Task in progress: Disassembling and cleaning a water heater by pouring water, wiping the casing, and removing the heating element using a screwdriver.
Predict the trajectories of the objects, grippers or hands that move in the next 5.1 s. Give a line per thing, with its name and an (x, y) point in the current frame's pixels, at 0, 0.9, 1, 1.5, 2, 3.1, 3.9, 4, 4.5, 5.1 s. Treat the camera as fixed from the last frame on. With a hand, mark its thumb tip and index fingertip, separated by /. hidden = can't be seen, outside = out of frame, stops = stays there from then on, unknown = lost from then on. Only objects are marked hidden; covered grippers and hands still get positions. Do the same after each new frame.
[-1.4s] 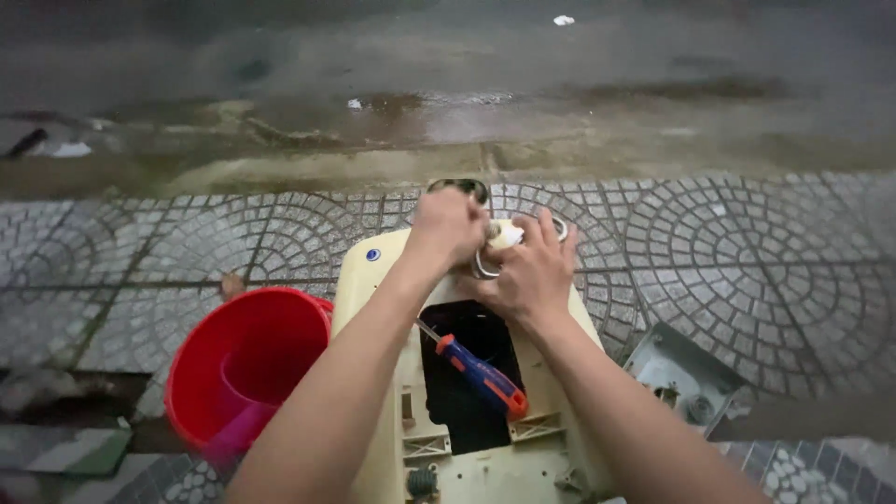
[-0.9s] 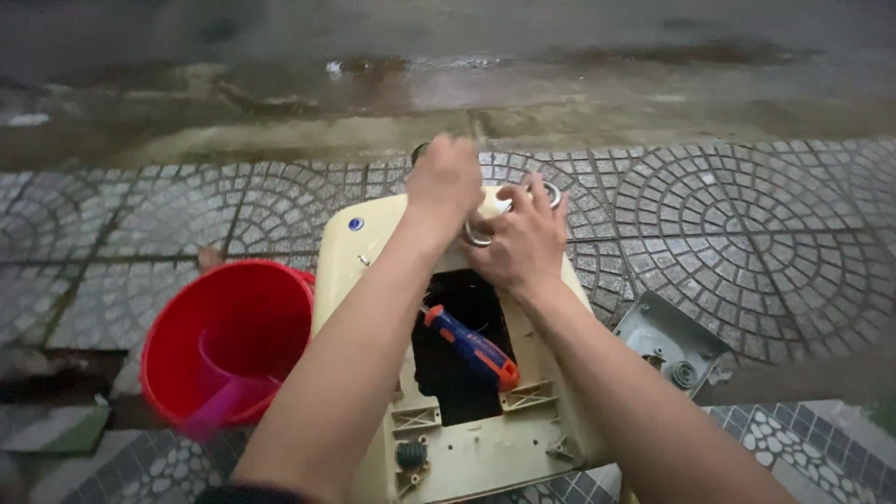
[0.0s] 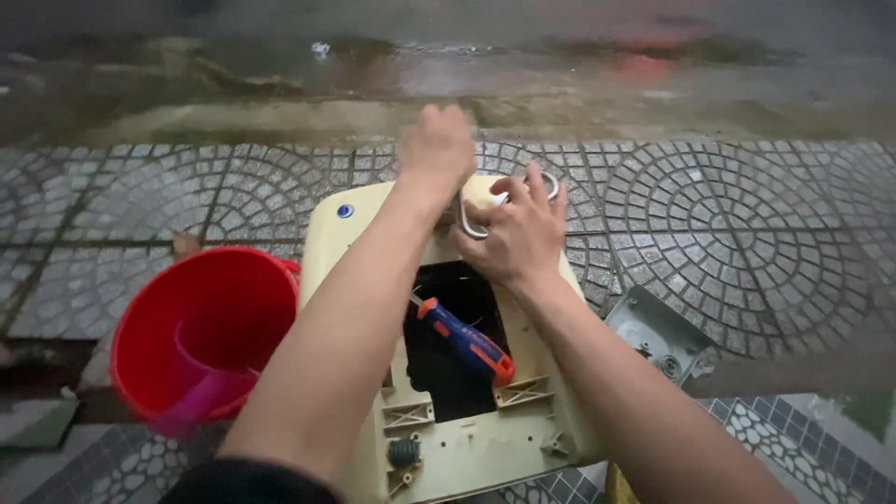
metal heating element with dark oval flange: (473, 207) (467, 207) (468, 206) (507, 171) stops
small gray scouring pad: hidden (470, 138) (468, 128) (469, 237) (469, 238) hidden hidden (491, 394) (479, 403) (489, 269)
blue and orange screwdriver: (447, 323) (447, 323) (447, 323) (447, 323) (447, 323) (413, 309) (405, 315) (399, 310) (399, 296) (394, 293)
left hand: (461, 141)/(454, 147) (473, 141)/(458, 138) (473, 143)/(467, 160) (446, 225)/(448, 224) (447, 247)/(446, 255) (485, 400)/(483, 396) (507, 352)/(497, 370) (479, 369)/(482, 384) (482, 410)/(467, 370) (474, 291)/(469, 301)
right hand: (450, 230)/(465, 215) (455, 227)/(466, 221) (456, 228)/(464, 218) (497, 197)/(509, 198) (504, 191)/(512, 205) (502, 190)/(516, 198) (500, 195)/(510, 196) (498, 195)/(509, 198) (497, 190)/(516, 190) (500, 194)/(507, 198)

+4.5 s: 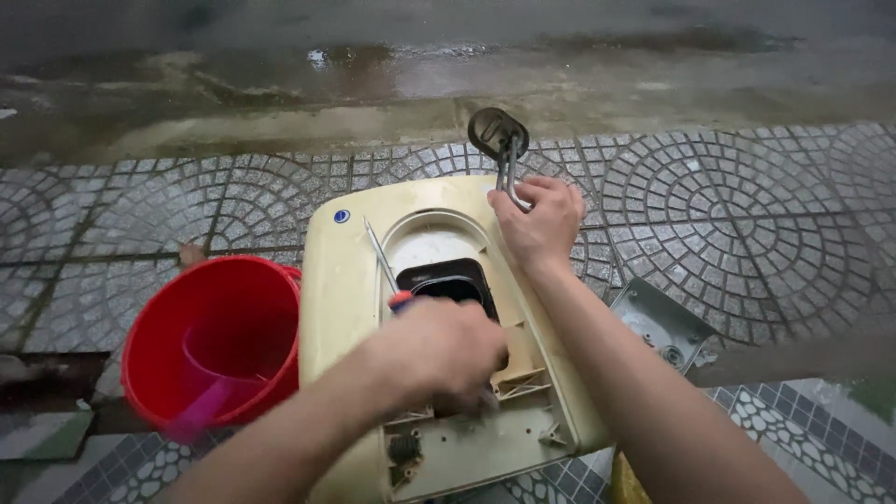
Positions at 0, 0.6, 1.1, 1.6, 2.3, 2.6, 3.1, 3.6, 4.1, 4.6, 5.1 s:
metal heating element with dark oval flange: (507, 172) (507, 172) (507, 173) (508, 175) (506, 175) (506, 177) (507, 176) (507, 175) (506, 176) (524, 167) (565, 186)
small gray scouring pad: (483, 400) (488, 269) (493, 329) hidden hidden hidden hidden (475, 433) (472, 235) (505, 239) (532, 243)
blue and orange screwdriver: (400, 298) (396, 296) (422, 297) (407, 262) stops
left hand: (486, 406)/(470, 368) (474, 291)/(470, 301) (464, 377)/(479, 370) (469, 305)/(474, 305) (454, 294)/(459, 298) (472, 277)/(475, 288) (485, 398)/(495, 393) (445, 420)/(472, 446) (455, 199)/(458, 201) (484, 182)/(467, 174) (516, 268)/(527, 210)
right hand: (493, 191)/(512, 190) (497, 194)/(504, 198) (492, 191)/(511, 191) (494, 192)/(504, 198) (492, 200)/(504, 196) (493, 199)/(504, 199) (493, 193)/(509, 194) (493, 193)/(510, 194) (494, 198)/(506, 199) (509, 182)/(520, 187) (584, 193)/(568, 184)

